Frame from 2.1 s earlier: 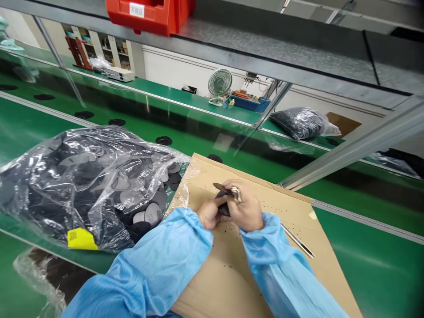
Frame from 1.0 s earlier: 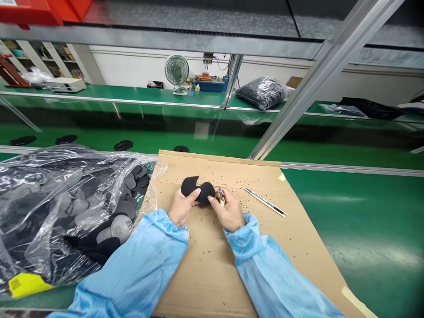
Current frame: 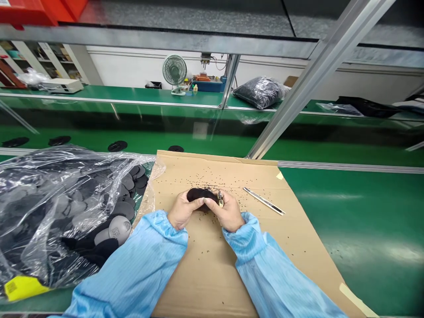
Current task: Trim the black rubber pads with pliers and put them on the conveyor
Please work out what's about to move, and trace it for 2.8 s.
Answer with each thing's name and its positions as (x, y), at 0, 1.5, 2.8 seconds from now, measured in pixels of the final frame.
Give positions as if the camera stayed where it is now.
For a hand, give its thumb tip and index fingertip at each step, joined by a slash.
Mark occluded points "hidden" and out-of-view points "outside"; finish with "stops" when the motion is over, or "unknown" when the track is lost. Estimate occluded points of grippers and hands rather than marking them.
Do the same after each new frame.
stack of black rubber pads: (202, 196) (200, 189) (228, 152)
cream-handled pliers: (220, 199) (217, 191) (211, 191)
left hand: (206, 199)/(206, 193) (201, 189)/(195, 181) (205, 194)/(200, 189)
right hand: (206, 198)/(209, 198) (208, 189)/(207, 189) (207, 194)/(211, 184)

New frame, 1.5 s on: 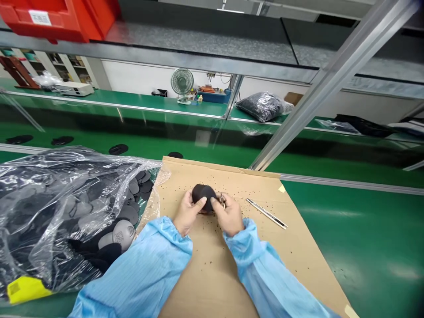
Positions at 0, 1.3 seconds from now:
stack of black rubber pads: (204, 197) (233, 163)
left hand: (206, 197)/(200, 189) (210, 202)/(204, 198)

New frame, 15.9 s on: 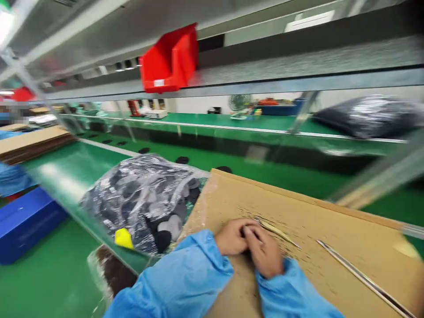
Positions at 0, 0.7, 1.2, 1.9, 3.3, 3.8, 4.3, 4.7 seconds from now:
left hand: (258, 241)/(264, 228) (241, 237)/(249, 227) (247, 243)/(253, 231) (258, 243)/(263, 229) (252, 247)/(262, 226) stops

